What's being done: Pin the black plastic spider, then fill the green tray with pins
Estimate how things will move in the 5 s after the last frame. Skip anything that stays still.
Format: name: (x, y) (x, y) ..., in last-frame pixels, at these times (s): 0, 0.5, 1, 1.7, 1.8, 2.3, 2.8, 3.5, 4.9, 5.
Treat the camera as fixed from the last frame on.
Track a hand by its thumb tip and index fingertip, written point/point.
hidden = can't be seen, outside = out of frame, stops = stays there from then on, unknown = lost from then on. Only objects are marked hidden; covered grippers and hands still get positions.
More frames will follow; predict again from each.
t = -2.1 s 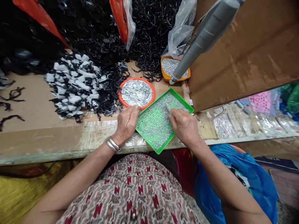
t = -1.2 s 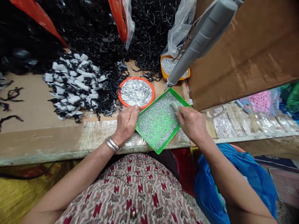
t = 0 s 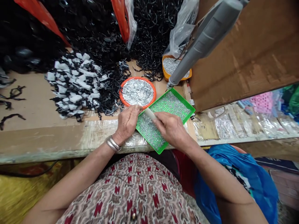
small white plastic scraper: (150, 114) (174, 105) (160, 121) (165, 102) (159, 108) (167, 111) (163, 118) (177, 100) (158, 124) (150, 130)
right hand: (154, 120)/(154, 124) (177, 108)/(177, 110) (163, 127)/(164, 133) (169, 108)/(168, 110) (162, 114)/(161, 115) (170, 113)/(170, 114) (166, 124)/(164, 126) (181, 104)/(179, 104) (160, 128)/(159, 133) (155, 134)/(156, 140)

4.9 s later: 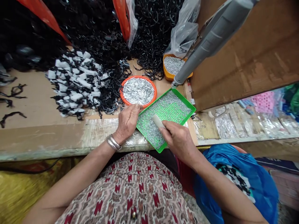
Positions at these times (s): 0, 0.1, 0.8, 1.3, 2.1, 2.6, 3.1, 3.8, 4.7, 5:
small white plastic scraper: (158, 123) (151, 129) (169, 114) (163, 121) (156, 127) (177, 100) (146, 117) (169, 103) (166, 111) (166, 112)
right hand: (161, 127)/(160, 132) (156, 133)/(156, 139) (173, 119)/(172, 121) (168, 123)/(166, 122) (161, 130)/(158, 131) (181, 103)/(180, 102) (150, 123)/(149, 127) (171, 108)/(169, 109) (171, 113)/(169, 111) (170, 114)/(167, 112)

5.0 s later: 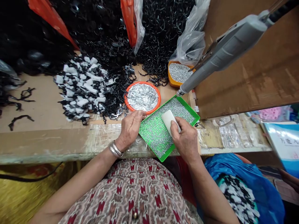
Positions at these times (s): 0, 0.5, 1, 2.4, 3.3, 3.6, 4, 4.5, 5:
small white plastic scraper: (170, 120) (167, 120) (167, 121) (156, 122) (146, 131) (171, 113) (166, 114) (157, 124) (179, 110)
right hand: (174, 122)/(171, 120) (171, 123)/(168, 121) (171, 124)/(168, 121) (161, 124)/(158, 124) (151, 132)/(148, 132) (175, 114)/(174, 114) (169, 119)/(167, 120) (161, 125)/(160, 127) (182, 114)/(181, 118)

